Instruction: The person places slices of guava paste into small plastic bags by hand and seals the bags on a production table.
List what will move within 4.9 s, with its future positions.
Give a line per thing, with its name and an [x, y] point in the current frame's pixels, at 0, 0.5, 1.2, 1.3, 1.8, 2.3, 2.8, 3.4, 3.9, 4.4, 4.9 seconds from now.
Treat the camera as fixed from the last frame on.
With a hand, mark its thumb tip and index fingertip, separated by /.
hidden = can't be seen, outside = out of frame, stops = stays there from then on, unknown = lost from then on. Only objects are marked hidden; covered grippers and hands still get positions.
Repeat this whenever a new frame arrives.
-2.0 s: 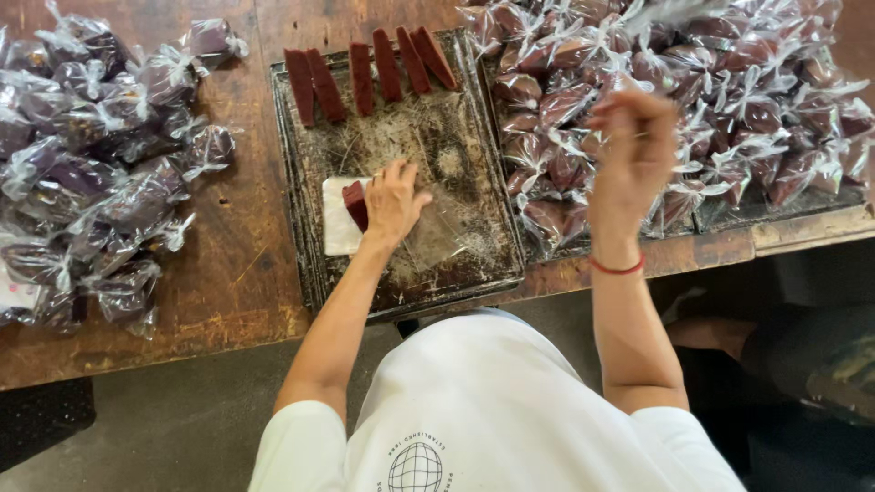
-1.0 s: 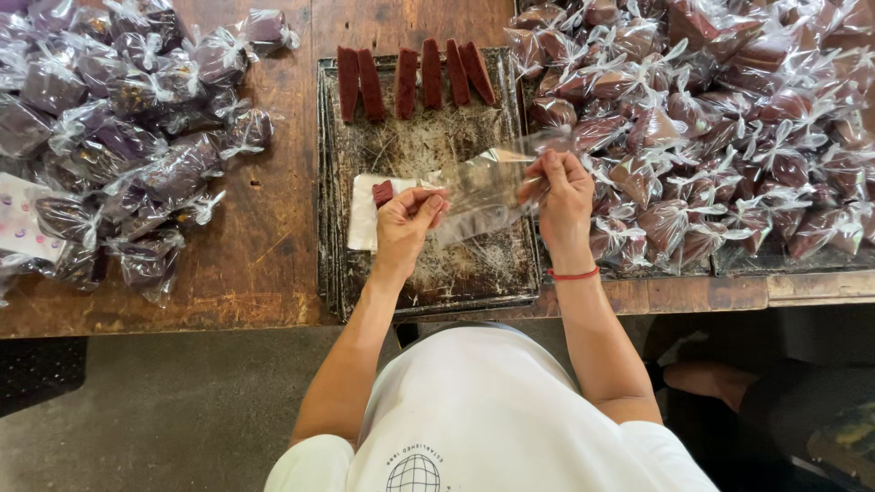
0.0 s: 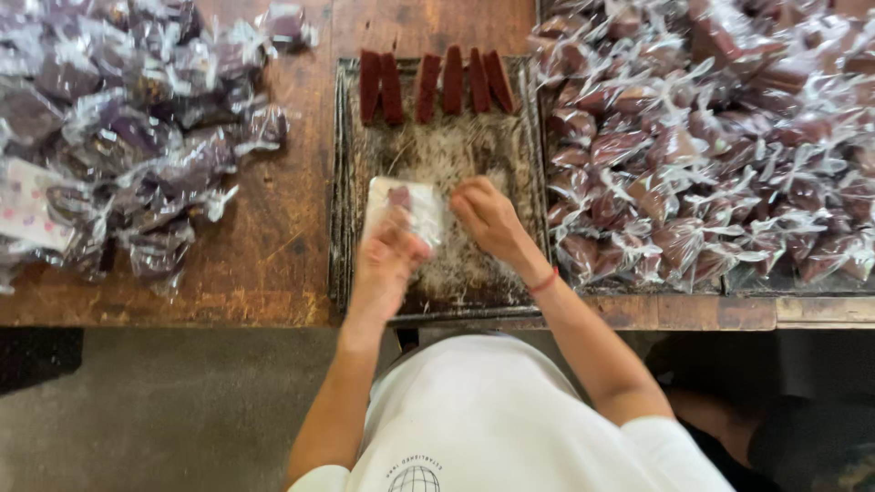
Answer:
dark red guava paste slice: [399, 202] [417, 189] [465, 154] [455, 175] [402, 206] [406, 226] [410, 246] [420, 189] [448, 262] [473, 230] hidden
small clear plastic bag: [425, 216] [302, 230] [389, 218] [392, 199] [401, 204] [425, 221] [414, 226] [421, 189] [448, 251] [471, 220] [699, 87]
left hand: [410, 241]/[406, 229] [303, 252]/[279, 239] [405, 223]/[406, 206] [394, 217]/[389, 191] [403, 213]/[403, 161] [412, 231]/[431, 177] [403, 212]/[397, 182] [406, 199]/[402, 198] [445, 224]/[441, 214] [462, 204]/[464, 206] [383, 195]/[375, 187]
right hand: [453, 202]/[456, 196] [426, 184]/[427, 174] [468, 161]/[479, 131] [460, 176]/[477, 143] [426, 226]/[411, 192] [443, 218]/[427, 212] [440, 223]/[444, 220] [440, 233]/[436, 232] [454, 211]/[446, 211] [486, 214]/[482, 207] [638, 153]/[625, 160]

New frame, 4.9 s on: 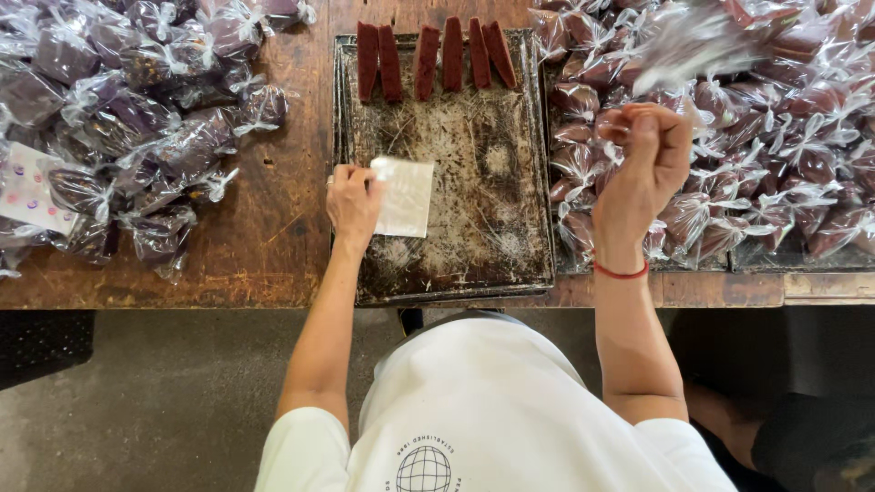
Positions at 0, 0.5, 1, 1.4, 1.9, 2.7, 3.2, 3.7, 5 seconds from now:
small clear plastic bag: [381, 171] [421, 188] [443, 214] [467, 228] [499, 232] [472, 224] [455, 219] [423, 213] hidden
left hand: [380, 180]/[372, 172] [419, 174]/[421, 170] [441, 187]/[436, 185] [457, 201]/[459, 200] [486, 204]/[491, 192] [447, 182]/[466, 182] [444, 204]/[446, 204] [406, 207]/[403, 193] [481, 223]/[503, 186]
right hand: [631, 120]/[618, 128] [458, 166]/[451, 151] [442, 185]/[441, 181] [465, 187]/[472, 185] [502, 184]/[503, 189] [426, 229]/[448, 235] [449, 169]/[472, 171] [451, 195]/[460, 197] [502, 226]/[495, 222]

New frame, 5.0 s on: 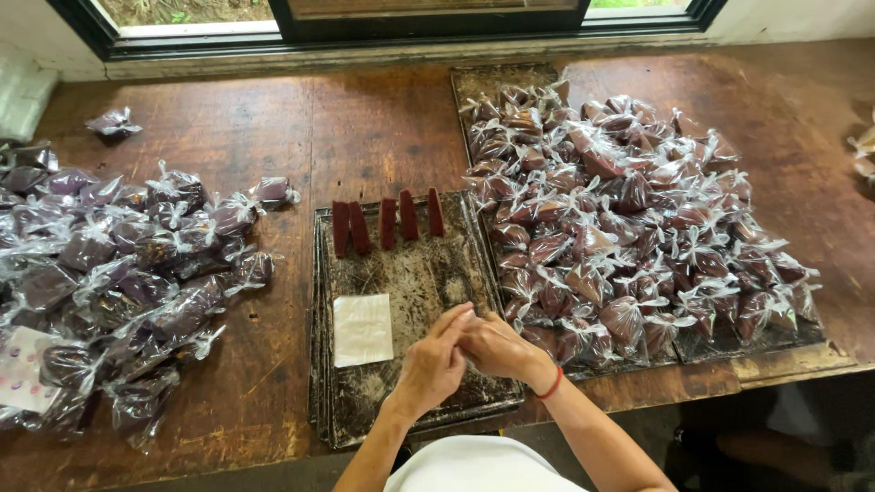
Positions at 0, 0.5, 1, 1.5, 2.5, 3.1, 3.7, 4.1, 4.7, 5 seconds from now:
dark red guava paste slice: hidden [437, 349] [441, 325] [437, 360] hidden hidden hidden hidden hidden hidden
white stack of plastic bags: [362, 329] [362, 329] [362, 329] [362, 329] [362, 329] [362, 329] [357, 335] [384, 328] [402, 333] [400, 337]
small clear plastic bag: hidden [452, 345] [443, 325] [438, 356] hidden hidden hidden hidden hidden hidden
left hand: [447, 349]/[461, 315] [431, 331]/[431, 326] [425, 328]/[428, 330] [434, 342]/[432, 334] [437, 470]/[444, 466] [263, 476]/[268, 465] [324, 351]/[307, 327] [380, 317]/[369, 293] [364, 293]/[378, 285] [362, 296]/[379, 292]
right hand: [468, 350]/[462, 347] [478, 333]/[477, 334] [448, 359]/[436, 351] [446, 333]/[440, 333] [507, 302]/[498, 298] [433, 333]/[428, 329] [372, 315]/[373, 308] [371, 298]/[382, 301] [376, 300]/[380, 305] [362, 292]/[376, 301]

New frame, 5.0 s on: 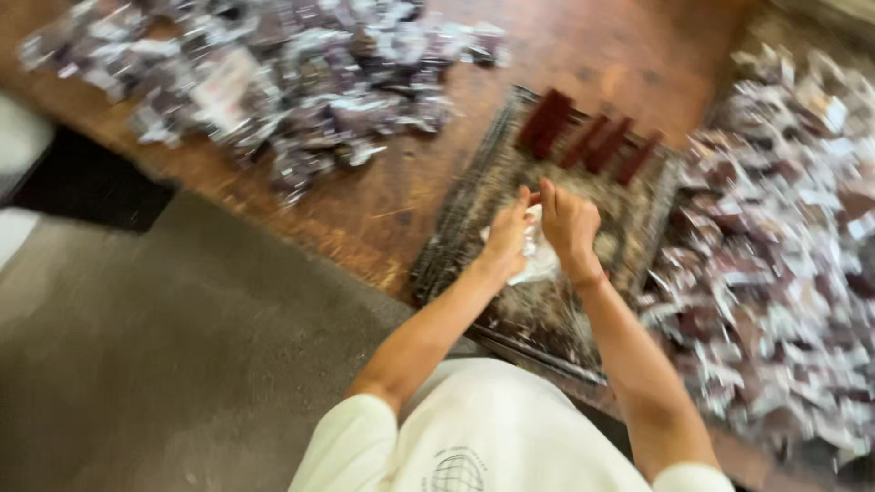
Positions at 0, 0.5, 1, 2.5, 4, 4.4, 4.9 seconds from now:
dark red guava paste slice: [638, 159] [638, 159] [638, 159] [642, 151] [569, 210] [610, 166] [541, 248]
small clear plastic bag: hidden [542, 210] [555, 209] [532, 208] [577, 204] [619, 168] [546, 246]
left hand: [523, 194]/[538, 198] [520, 201]/[520, 197] [538, 202]/[541, 207] [513, 226]/[522, 183] [548, 207]/[563, 175] [577, 221]/[576, 211] [557, 212]/[559, 223]
right hand: [534, 191]/[536, 207] [560, 208]/[571, 206] [578, 201]/[577, 206] [635, 144]/[669, 110] [590, 237]/[589, 230] [640, 232]/[631, 229] [569, 222]/[567, 217]

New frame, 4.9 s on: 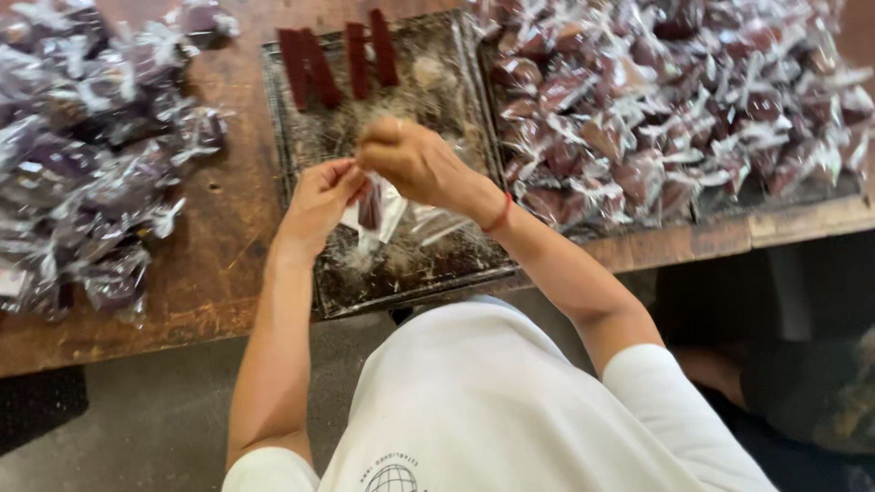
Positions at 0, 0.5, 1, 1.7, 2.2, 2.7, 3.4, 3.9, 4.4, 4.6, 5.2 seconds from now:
dark red guava paste slice: [369, 204] [400, 173] [400, 148] hidden hidden hidden hidden hidden hidden hidden hidden
dark red guava paste slice: [357, 60] [357, 60] [357, 60] [357, 60] [357, 60] [357, 60] [352, 48] [301, 114] [320, 145] [339, 184] [367, 182]
small clear plastic bag: [370, 200] [395, 170] [404, 144] hidden hidden hidden hidden hidden hidden hidden hidden
small clear plastic bag: hidden hidden hidden [452, 165] [402, 176] [380, 146] [342, 152] [321, 147] [329, 145] [345, 157] [373, 174]
left hand: [359, 162]/[371, 169] [384, 144]/[379, 140] [395, 123]/[399, 129] [437, 144]/[428, 137] [383, 151]/[376, 137] [360, 153]/[368, 159] [324, 179]/[320, 147] [323, 155]/[315, 120] [332, 161]/[328, 113] [323, 158]/[317, 132] [352, 157]/[344, 153]
right hand: [372, 165]/[366, 162] [393, 144]/[391, 149] [441, 137]/[441, 137] [472, 135]/[477, 109] [406, 135]/[409, 128] [388, 140]/[394, 137] [359, 41]/[349, 7] [352, 131]/[344, 116] [362, 160]/[351, 145] [372, 163]/[370, 160] [397, 166]/[391, 162]

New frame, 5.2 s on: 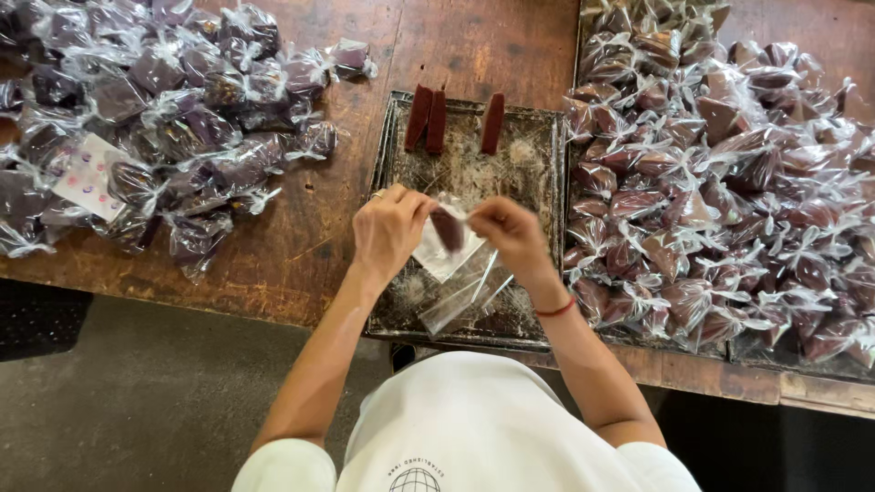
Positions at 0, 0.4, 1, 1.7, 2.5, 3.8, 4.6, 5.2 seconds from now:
dark red guava paste slice: [447, 228] [467, 268] [454, 235] hidden hidden hidden hidden hidden
dark red guava paste slice: [492, 123] [492, 123] [492, 123] [492, 123] [492, 123] [492, 123] [429, 194] [434, 205]
small clear plastic bag: [448, 223] [464, 257] [455, 227] [668, 116] hidden hidden hidden hidden
small clear plastic bag: [465, 294] [465, 294] [465, 294] [474, 270] [470, 209] [426, 205] [428, 184] [441, 199]
left hand: [435, 203]/[429, 197] [461, 237]/[457, 240] [456, 206]/[461, 213] [440, 251]/[434, 249] [454, 212]/[454, 207] [400, 218]/[402, 199] [410, 191]/[423, 160] [416, 193]/[413, 179]
right hand: [472, 222]/[468, 218] [466, 224]/[462, 221] [463, 213]/[467, 199] [614, 181]/[611, 174] [488, 212]/[489, 211] [453, 166]/[459, 147] [461, 203]/[451, 199] [468, 216]/[470, 212]

